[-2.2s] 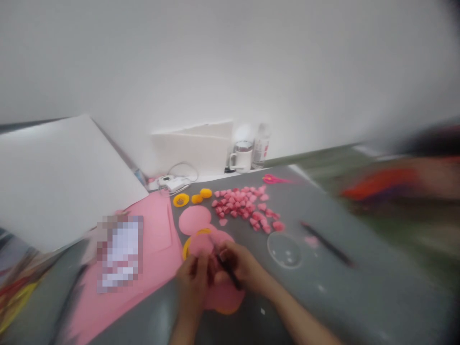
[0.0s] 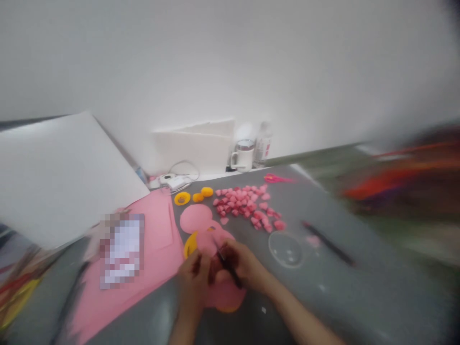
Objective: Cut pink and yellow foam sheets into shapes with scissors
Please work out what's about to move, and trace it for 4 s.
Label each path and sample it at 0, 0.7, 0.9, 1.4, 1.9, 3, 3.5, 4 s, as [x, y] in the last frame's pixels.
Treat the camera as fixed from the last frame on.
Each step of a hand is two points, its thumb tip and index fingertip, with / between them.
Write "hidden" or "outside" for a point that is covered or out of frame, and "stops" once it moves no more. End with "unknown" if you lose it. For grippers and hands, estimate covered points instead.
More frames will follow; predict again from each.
right hand: [214, 274]/[221, 259] [219, 282]/[224, 262] [215, 280]/[220, 262] [214, 272]/[218, 256] unknown

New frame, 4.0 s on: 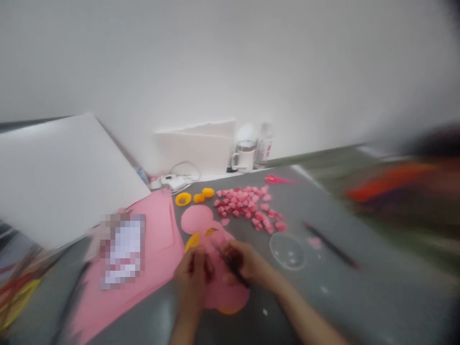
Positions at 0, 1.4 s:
left hand: [201, 247]/[205, 269] [210, 252]/[210, 267]
right hand: [220, 281]/[225, 262] [216, 275]/[219, 255]

